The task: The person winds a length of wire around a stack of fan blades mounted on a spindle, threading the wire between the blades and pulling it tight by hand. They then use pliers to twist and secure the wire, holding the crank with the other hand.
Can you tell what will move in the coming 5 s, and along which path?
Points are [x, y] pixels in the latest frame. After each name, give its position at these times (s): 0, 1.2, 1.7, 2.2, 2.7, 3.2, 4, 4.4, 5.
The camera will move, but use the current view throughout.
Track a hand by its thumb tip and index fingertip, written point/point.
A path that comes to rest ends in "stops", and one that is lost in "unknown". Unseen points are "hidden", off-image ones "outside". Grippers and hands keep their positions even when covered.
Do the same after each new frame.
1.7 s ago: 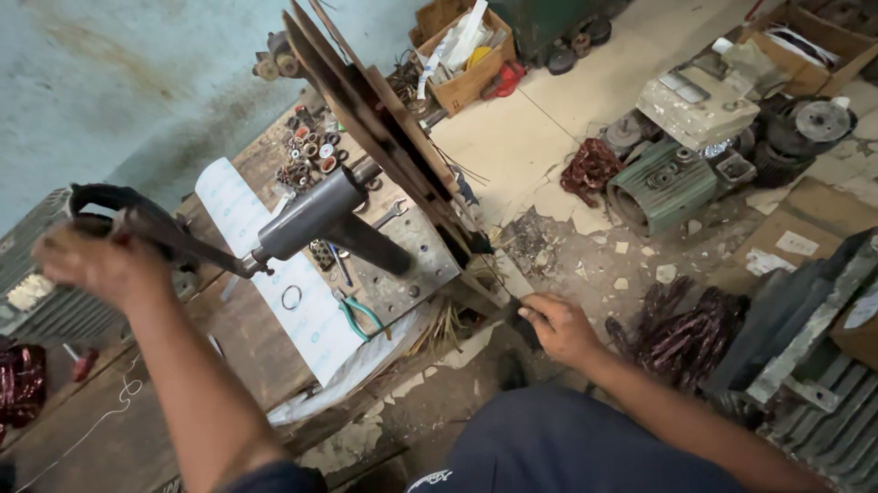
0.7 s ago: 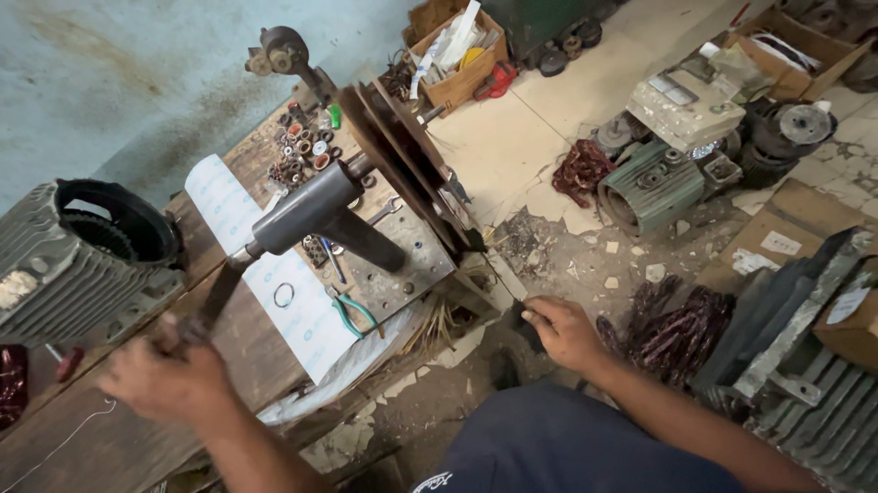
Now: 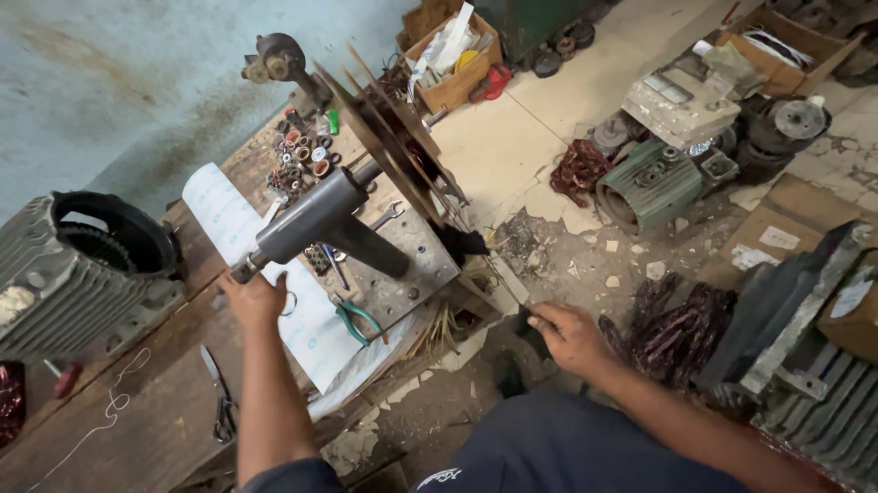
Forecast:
metal crank handle: [240, 275] [254, 268] [235, 237] stops
stack of brown wooden blades: [401, 148] [388, 126] [407, 158] [410, 167] stops
black cloth pad: [532, 333] [591, 386] [640, 422] [629, 414] [624, 411] [633, 414] [645, 405] [609, 252] [483, 265]
thin copper wire: [506, 283] [529, 299] [554, 324] [530, 307] [537, 309] [541, 308] [508, 289] [509, 287] [515, 282]
left hand: [291, 261]/[250, 235] [313, 277]/[247, 247] [230, 230]/[169, 207] [500, 287]/[493, 275] [501, 267]/[492, 269] [511, 280]/[507, 272] [509, 291]/[517, 284] [513, 287]/[522, 280] [530, 279]/[539, 280]
right hand: [535, 323]/[531, 312] [587, 372]/[583, 357] [633, 410]/[627, 389] [620, 403]/[616, 386] [620, 400]/[616, 385] [618, 402]/[617, 386] [642, 378]/[625, 368] [629, 243]/[607, 220] [489, 248]/[482, 250]

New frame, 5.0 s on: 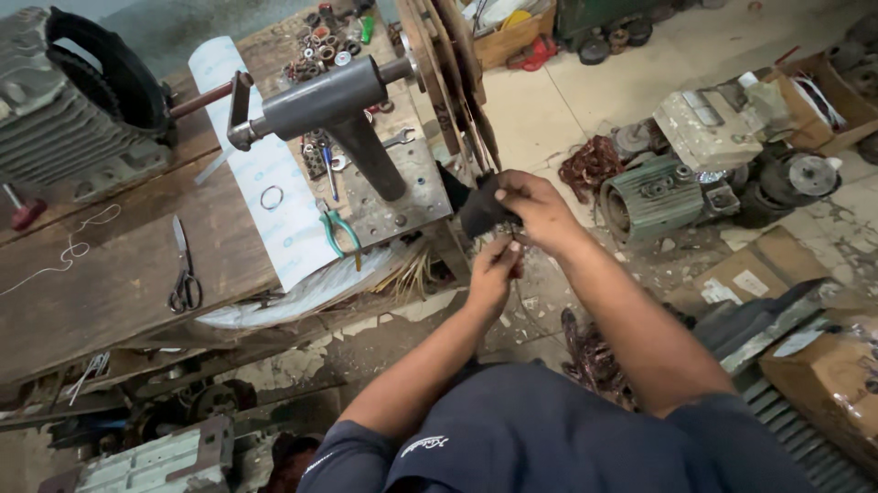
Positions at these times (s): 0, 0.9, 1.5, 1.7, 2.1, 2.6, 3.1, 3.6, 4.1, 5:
metal crank handle: [240, 103] [247, 116] [264, 178] [259, 188] [210, 165] [185, 92] [250, 117] [263, 186] [185, 99] [247, 192]
stack of brown wooden blades: [447, 75] [444, 81] [431, 70] [432, 73] [437, 68] [430, 38] [439, 82] [429, 60] [429, 38] [435, 71]
black cloth pad: [483, 208] [488, 222] [500, 267] [504, 275] [500, 284] [499, 266] [501, 278] [501, 266] [495, 269] [503, 278]
thin copper wire: [508, 236] [494, 187] [497, 223] [500, 229] [494, 233] [495, 220] [499, 229] [497, 221] [493, 222] [500, 228]
left hand: [521, 239]/[529, 243] [262, 115]/[233, 85] [295, 225]/[272, 209] [274, 240]/[259, 236] [158, 192]/[147, 199] [95, 33]/[83, 43] [284, 145]/[262, 74] [276, 231]/[263, 231] [96, 53]/[87, 47] [236, 256]/[233, 253]
right hand: [494, 193]/[486, 193] [499, 213]/[499, 215] [505, 251]/[507, 243] [511, 260]/[512, 250] [508, 273]/[509, 263] [509, 258]/[507, 254] [509, 267]/[508, 263] [510, 255]/[512, 245] [504, 258]/[503, 247] [512, 265]/[513, 257]

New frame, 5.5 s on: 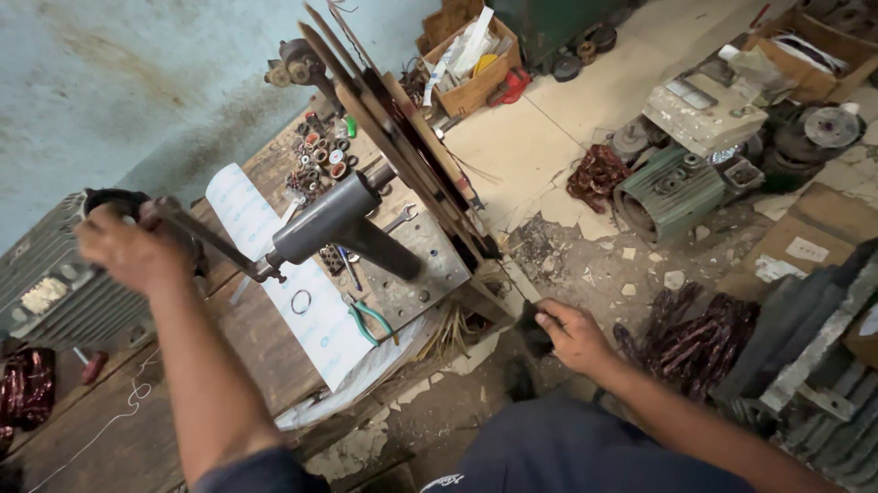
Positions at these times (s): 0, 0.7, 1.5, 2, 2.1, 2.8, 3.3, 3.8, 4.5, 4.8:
metal crank handle: [213, 240] [283, 309] [261, 245] [261, 311] [227, 300] [283, 273] [237, 304] [235, 233] [251, 309] [210, 236]
stack of brown wooden blades: [405, 144] [413, 158] [419, 167] [420, 168] [414, 161] [406, 146] [421, 172] [416, 160] [421, 171] [407, 144]
black cloth pad: [535, 330] [541, 331] [540, 337] [545, 342] [547, 341] [544, 342] [554, 349] [546, 342] stops
left hand: [148, 191]/[104, 196] [292, 362]/[284, 358] [278, 239]/[234, 210] [243, 360]/[238, 376] [172, 318]/[169, 343] [326, 286]/[285, 273] [185, 333]/[177, 347] [199, 200]/[166, 172] [216, 346]/[212, 367] [149, 199]/[124, 212]
right hand: [539, 315]/[536, 309] [545, 320]/[542, 313] [544, 324]/[539, 315] [551, 329]/[549, 316] [553, 326]/[552, 312] [549, 328]/[547, 317] [558, 335]/[558, 321] [547, 328]/[544, 317] [554, 332]/[551, 323] [546, 331]/[545, 318]

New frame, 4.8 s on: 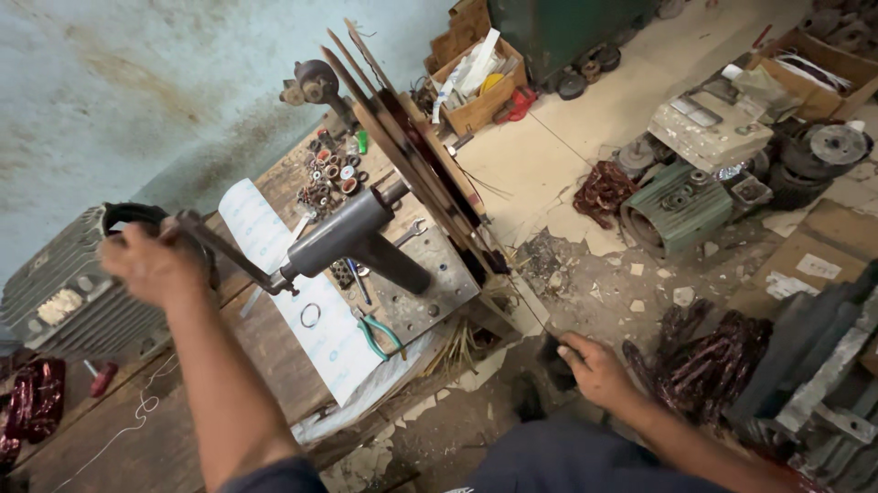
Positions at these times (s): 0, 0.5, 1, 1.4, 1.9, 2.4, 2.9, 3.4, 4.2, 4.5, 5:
metal crank handle: [226, 251] [301, 301] [230, 290] [275, 259] [302, 297] [295, 291] stops
stack of brown wooden blades: [420, 162] [418, 159] [415, 154] [433, 181] [420, 159] [428, 175] stops
black cloth pad: [556, 362] [556, 362] [560, 363] [553, 356] [544, 332] [524, 303] [545, 319] [491, 347] [392, 300] hidden hidden
teal-handled pliers: [376, 334] [376, 334] [376, 334] [376, 334] [376, 334] [376, 334] [376, 334] [376, 334] [370, 330] [394, 364] [588, 279]
thin copper wire: [530, 304] [528, 302] [532, 303] [529, 299] [519, 282] [503, 264] [509, 277] [515, 252] [513, 247] [517, 248] [502, 239]
left hand: [168, 215]/[144, 227] [338, 329]/[313, 322] [172, 294]/[162, 315] [291, 249]/[252, 228] [347, 327]/[304, 310] [384, 301]/[354, 285] [495, 241]/[490, 233] [525, 247]/[522, 235] [539, 275]/[532, 249] [529, 280]/[523, 257] [514, 259]/[506, 240]
right hand: [556, 347]/[555, 334] [560, 346]/[557, 337] [565, 350]/[564, 337] [556, 342]/[553, 329] [546, 316]/[544, 300] [515, 280]/[514, 267] [534, 294]/[524, 285] [506, 341]/[484, 330] [375, 340]/[377, 318] [406, 377]/[408, 350] [601, 284]/[597, 273]

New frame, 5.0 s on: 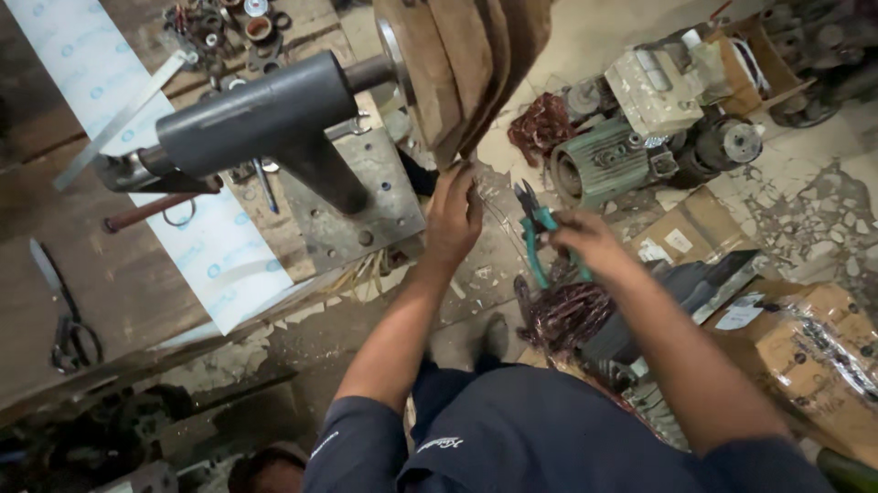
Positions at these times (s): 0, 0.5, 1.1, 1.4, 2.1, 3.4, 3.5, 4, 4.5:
teal-handled pliers: [539, 229] [499, 225] [486, 236] [486, 234] [528, 271] [235, 203] stops
thin copper wire: [466, 164] [460, 168] [459, 170] [460, 170] [470, 174] [479, 227] [468, 192] [482, 232] [571, 220]
left hand: [473, 191]/[472, 167] [465, 198]/[467, 174] [464, 205]/[471, 177] [466, 208]/[473, 178] [475, 208]/[480, 174] [474, 222]/[477, 186] [475, 226]/[474, 192] [492, 275]/[497, 258] [532, 345]/[551, 321]
right hand: [549, 236]/[544, 221] [516, 225]/[485, 225] [501, 227]/[473, 237] [499, 224]/[476, 235] [525, 294]/[511, 277] [501, 266]/[489, 273] [508, 278]/[503, 277] [514, 199]/[499, 170] [530, 132]/[513, 129]

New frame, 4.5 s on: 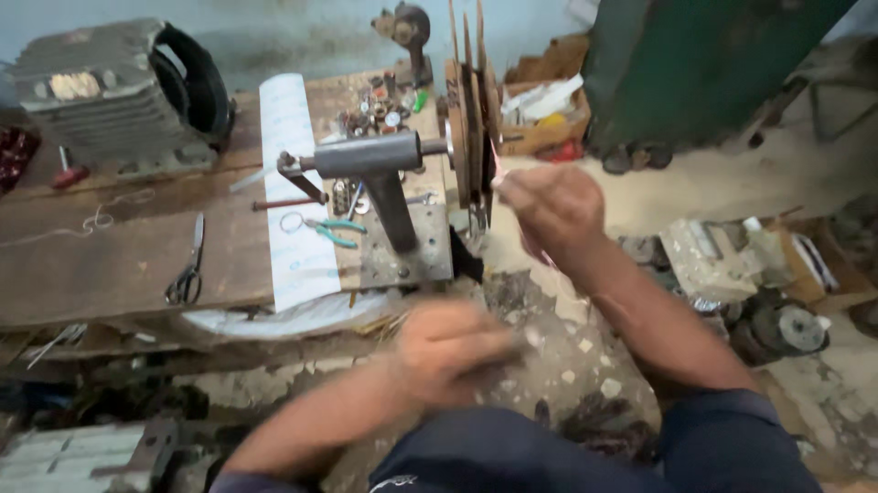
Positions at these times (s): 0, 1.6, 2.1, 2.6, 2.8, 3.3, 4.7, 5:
thin copper wire: [528, 246] outside outside outside outside outside stops
left hand: [488, 332]/[503, 314] [486, 52]/[485, 47] [486, 48]/[483, 42] [479, 52]/[474, 46] [465, 42]/[459, 38] [475, 33]/[469, 35] [474, 14]/[470, 19] [474, 12]/[470, 18]

